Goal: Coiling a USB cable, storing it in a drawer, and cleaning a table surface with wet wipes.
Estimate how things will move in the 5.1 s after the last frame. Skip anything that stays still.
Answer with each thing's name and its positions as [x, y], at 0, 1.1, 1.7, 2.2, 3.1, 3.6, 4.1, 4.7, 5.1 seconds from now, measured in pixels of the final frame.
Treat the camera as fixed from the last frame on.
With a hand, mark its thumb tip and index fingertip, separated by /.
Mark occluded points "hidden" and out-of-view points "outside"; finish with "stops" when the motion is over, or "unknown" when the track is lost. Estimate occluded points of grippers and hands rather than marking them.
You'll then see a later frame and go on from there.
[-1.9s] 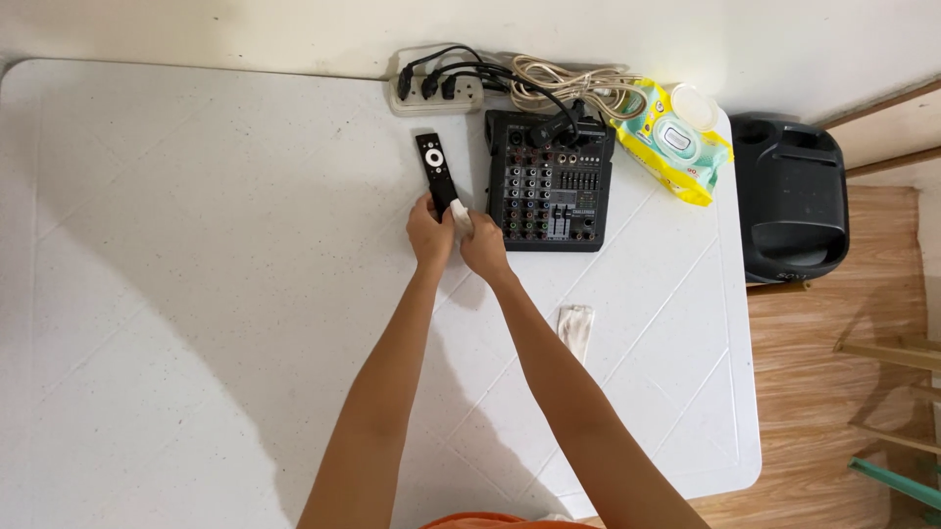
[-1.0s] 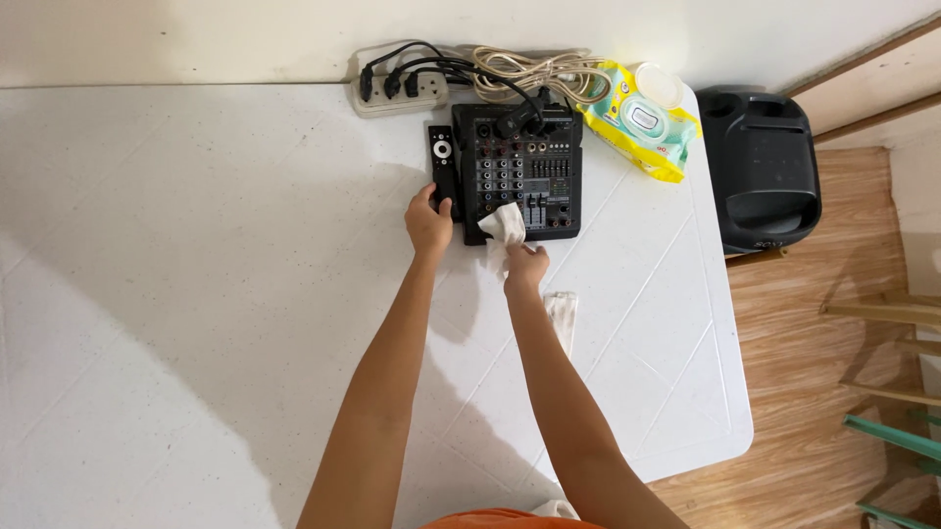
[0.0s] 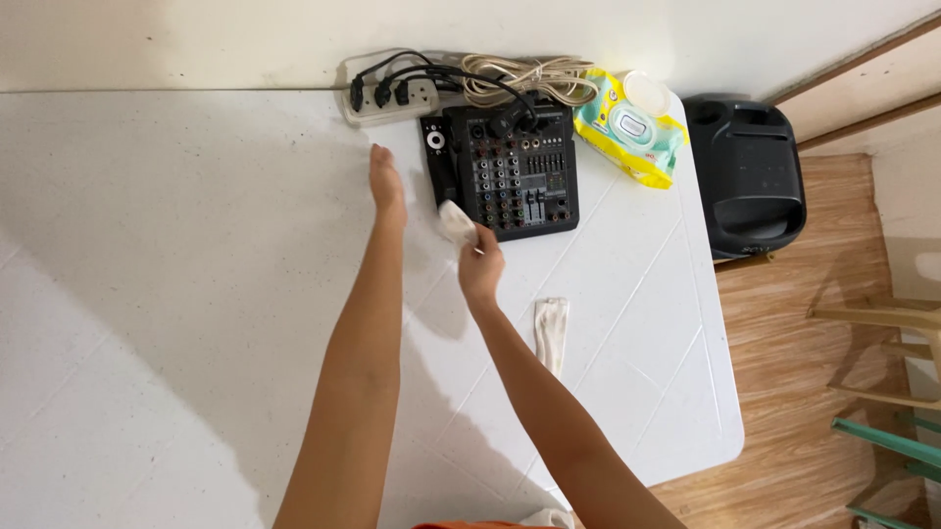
white wet wipe: [456, 223] [406, 288] [406, 369] [440, 299] [376, 308] [351, 183] [261, 322] [356, 202] [276, 154]
left hand: [387, 151]/[377, 144] [392, 294]/[391, 283] [390, 375]/[376, 332] [399, 353]/[390, 327] [308, 333]/[296, 313] [234, 330]/[232, 311] [218, 331]/[218, 313] [212, 289]/[208, 271] [178, 286]/[176, 268]
right hand: [472, 245]/[477, 223] [424, 291]/[409, 275] [437, 375]/[432, 345] [437, 311]/[446, 282] [352, 313]/[368, 273] [333, 189]/[362, 156] [247, 355]/[240, 307] [336, 206]/[375, 176] [242, 161]/[281, 123]

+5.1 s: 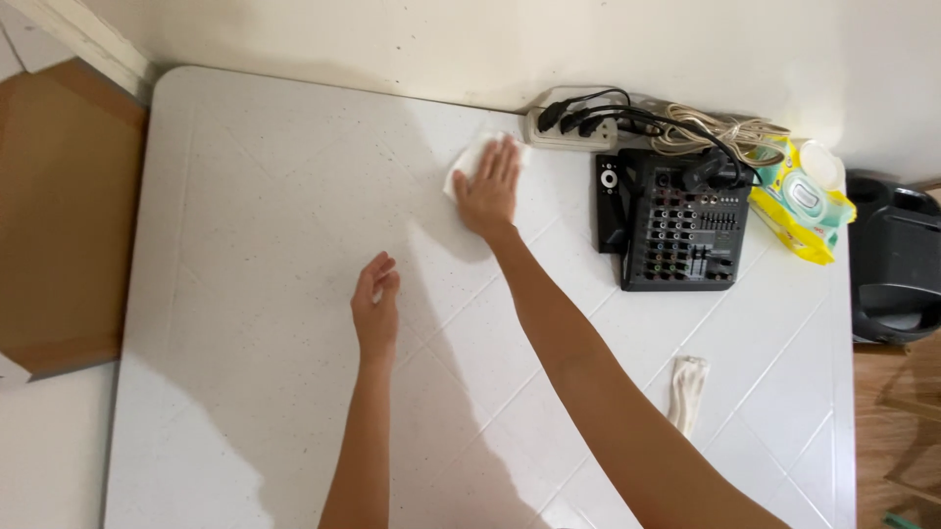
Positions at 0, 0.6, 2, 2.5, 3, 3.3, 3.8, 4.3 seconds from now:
white wet wipe: [484, 166] [474, 223] [367, 228] [398, 200] [264, 312] [405, 241] [294, 292] [379, 288]
left hand: [396, 273]/[389, 255] [383, 283]/[378, 265] [246, 324]/[242, 302] [234, 346]/[233, 323] [231, 361]/[230, 340] [266, 362]/[267, 342] [250, 430]/[246, 409] [281, 419]/[248, 400]
right hand: [456, 167]/[494, 139] [447, 237]/[472, 207] [378, 245]/[367, 220] [364, 211]/[380, 179] [270, 337]/[232, 320] [422, 268]/[403, 236] [273, 342]/[275, 295] [383, 316]/[372, 278]

